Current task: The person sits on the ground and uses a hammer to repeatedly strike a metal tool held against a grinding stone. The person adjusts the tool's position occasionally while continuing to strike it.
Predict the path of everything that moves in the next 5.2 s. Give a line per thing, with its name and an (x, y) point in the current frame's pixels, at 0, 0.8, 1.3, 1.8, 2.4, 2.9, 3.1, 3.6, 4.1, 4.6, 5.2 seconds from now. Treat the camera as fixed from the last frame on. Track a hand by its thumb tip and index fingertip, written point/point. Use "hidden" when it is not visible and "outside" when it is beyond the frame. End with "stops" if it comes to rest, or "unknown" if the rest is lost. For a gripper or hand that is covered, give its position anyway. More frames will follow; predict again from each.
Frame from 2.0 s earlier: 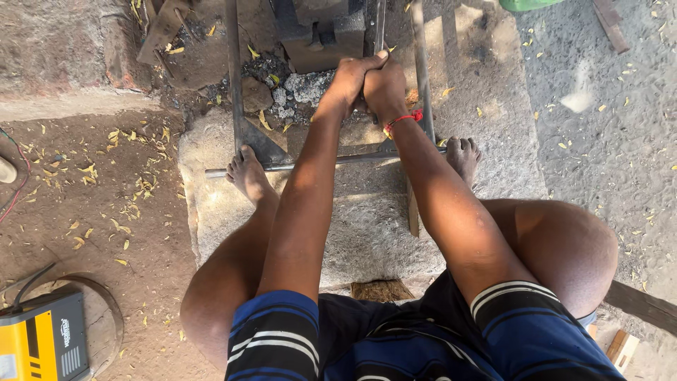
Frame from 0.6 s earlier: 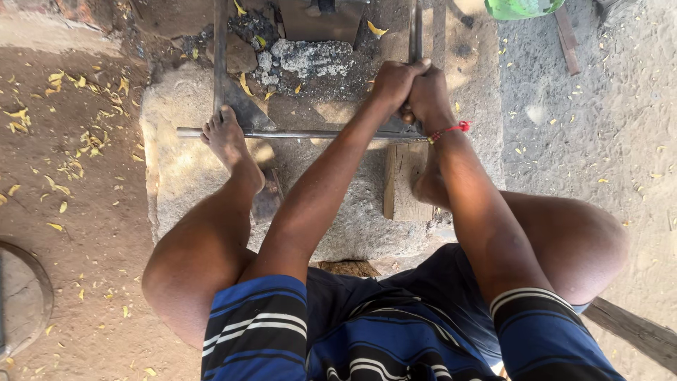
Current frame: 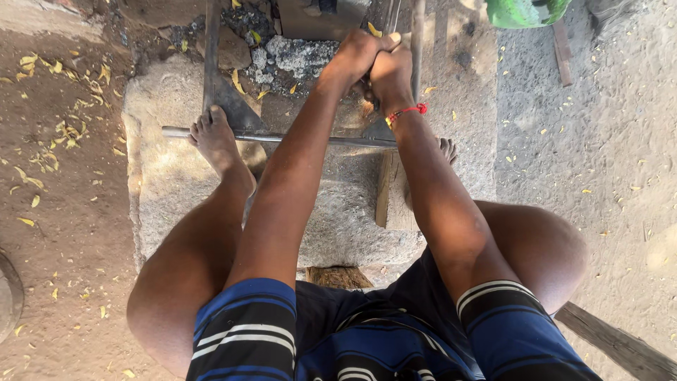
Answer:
long metal tongs gripping a blade: (392, 21) (381, 19) (380, 25) (380, 29) (382, 34) (380, 33) (376, 27) (372, 19) (366, 5) (371, 0) (381, 14)
left hand: (393, 36)/(388, 64) (385, 30)/(379, 58) (385, 41)/(380, 67) (386, 45)/(376, 77) (387, 54)/(385, 80) (382, 55)/(381, 79) (380, 47)/(381, 65) (377, 31)/(371, 55) (373, 14)/(371, 35) (370, 16)/(364, 40) (381, 30)/(377, 58)
right hand: (375, 45)/(367, 58) (368, 40)/(361, 48) (368, 54)/(361, 65) (372, 61)/(364, 70) (374, 66)/(365, 80) (373, 65)/(365, 76) (367, 60)/(358, 70) (357, 45)/(350, 56) (347, 22)/(346, 29) (356, 28)/(352, 21) (366, 47)/(361, 42)

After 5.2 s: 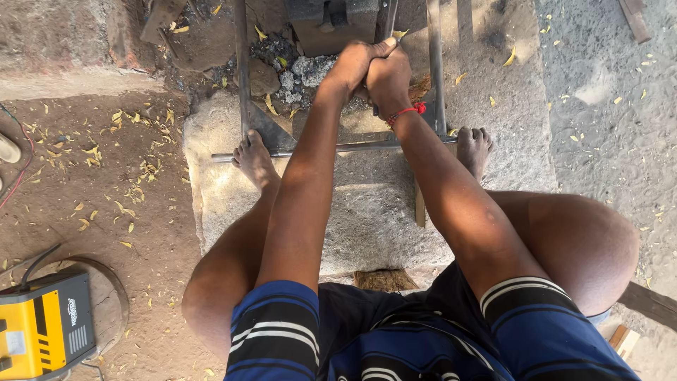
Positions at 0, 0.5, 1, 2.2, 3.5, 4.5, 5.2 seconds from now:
long metal tongs gripping a blade: (388, 23) (412, 30) (401, 22) (394, 28) (298, 37) (358, 23) (357, 28)
left hand: (389, 40)/(391, 66) (415, 47)/(410, 77) (404, 39)/(403, 70) (398, 45)/(397, 76) (332, 34)/(332, 54) (369, 35)/(374, 55) (367, 39)/(371, 55)
right hand: (380, 57)/(375, 53) (404, 60)/(395, 64) (392, 53)/(386, 61) (388, 62)/(382, 70) (342, 111)/(348, 111) (378, 70)/(379, 80) (377, 89)/(377, 97)

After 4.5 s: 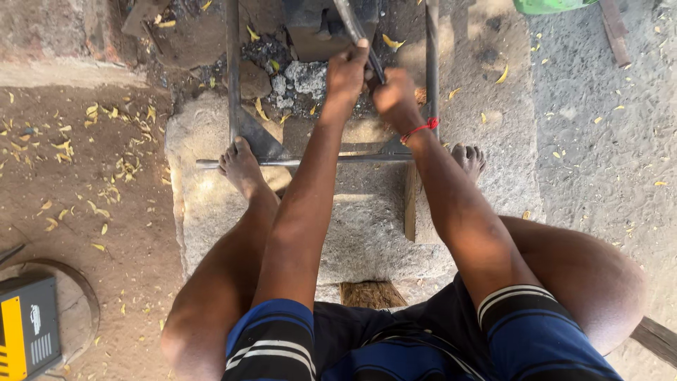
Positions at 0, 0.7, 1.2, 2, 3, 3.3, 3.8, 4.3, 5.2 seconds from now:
long metal tongs gripping a blade: (353, 29) (352, 35) (344, 45) (328, 59) (318, 60) (328, 51) (337, 38) (333, 26) (340, 39)
left hand: (365, 41)/(369, 61) (362, 46)/(366, 62) (356, 57)/(356, 74) (336, 77)/(341, 89) (325, 74)/(328, 94) (335, 62)/(334, 89) (346, 49)/(345, 74) (346, 30)/(345, 48) (338, 47)/(341, 57)
right hand: (373, 77)/(374, 87) (371, 97)/(371, 105) (358, 103)/(363, 109) (333, 116)/(337, 122) (318, 114)/(323, 125) (330, 104)/(336, 116) (345, 98)/(343, 110) (354, 79)/(353, 89) (360, 87)/(358, 92)

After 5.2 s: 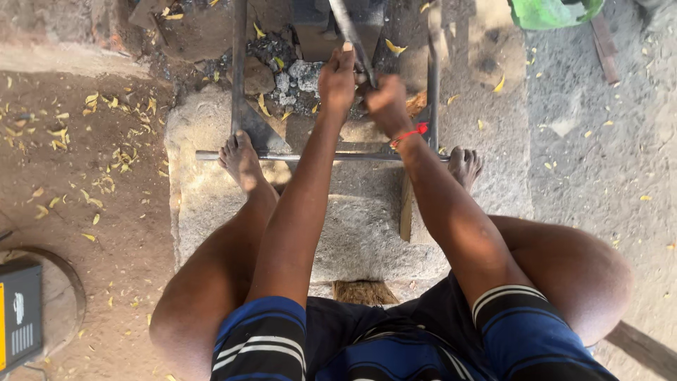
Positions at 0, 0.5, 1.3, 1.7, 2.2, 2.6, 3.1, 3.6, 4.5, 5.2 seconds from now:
long metal tongs gripping a blade: (352, 37) (332, 39) (376, 89) (412, 85) (470, 115) (483, 112) (488, 104) (490, 104) (488, 96) (420, 67)
left hand: (349, 45)/(351, 56) (346, 48)/(350, 62) (407, 95)/(405, 114) (446, 78)/(437, 109) (490, 22)/(487, 48) (500, 29)/(502, 51) (499, 20)/(506, 39) (497, 19)/(505, 38) (507, 5)/(506, 30) (434, 100)/(421, 113)
right hand: (369, 86)/(365, 90) (351, 99)/(352, 113) (387, 167)/(386, 180) (434, 155)/(418, 172) (470, 116)/(451, 141) (465, 137)/(477, 148) (470, 131)/(483, 137) (470, 131)/(484, 137) (457, 139)/(461, 146) (426, 148)/(399, 159)

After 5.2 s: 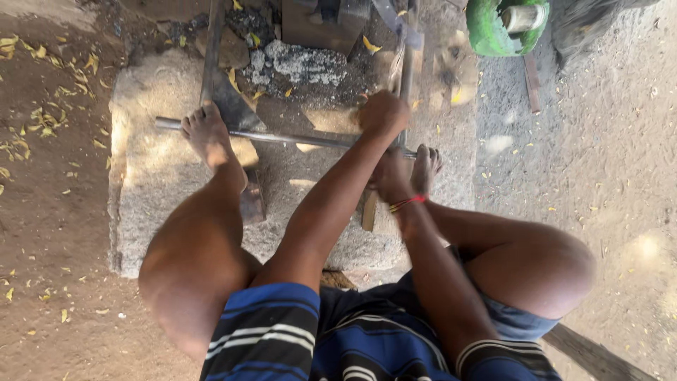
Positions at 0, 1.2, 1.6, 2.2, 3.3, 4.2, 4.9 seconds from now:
long metal tongs gripping a blade: (398, 72) (399, 77) (462, 119) (471, 102) (461, 102) (399, 77) (400, 75)
left hand: (404, 104)/(390, 115) (409, 103)/(399, 117) (475, 49)/(469, 74) (480, 47)/(473, 58) (471, 48)/(465, 57) (403, 103)/(392, 108) (404, 100)/(395, 103)
right hand: (396, 144)/(373, 150) (380, 149)/(382, 158) (459, 141)/(470, 129) (464, 121)/(480, 125) (457, 120)/(470, 123) (380, 138)/(374, 144) (375, 142)/(376, 151)

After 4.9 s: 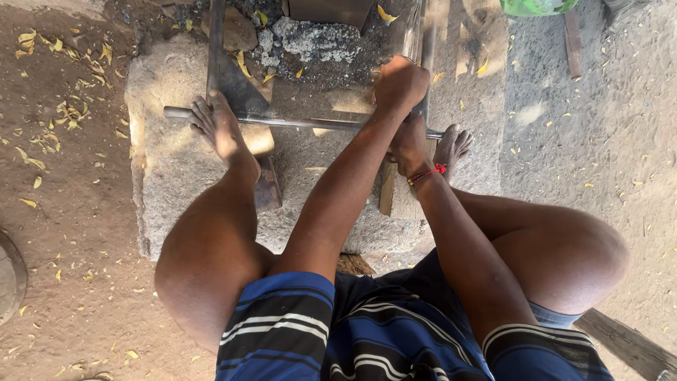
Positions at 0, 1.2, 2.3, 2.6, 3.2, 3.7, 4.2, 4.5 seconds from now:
long metal tongs gripping a blade: (413, 42) (493, 81) (482, 76) (480, 75) (409, 46) (414, 37) (420, 46) (465, 35)
left hand: (417, 70)/(407, 75) (505, 11)/(495, 29) (498, 16)/(484, 34) (497, 17)/(487, 33) (419, 78)/(408, 81) (420, 66)/(411, 71) (431, 69)/(412, 89) (493, 40)/(482, 82)
right hand: (386, 120)/(387, 129) (486, 104)/(497, 108) (477, 97)/(490, 98) (478, 95)/(489, 104) (372, 129)/(375, 129) (377, 118)/(379, 122) (424, 118)/(400, 135) (451, 137)/(456, 137)

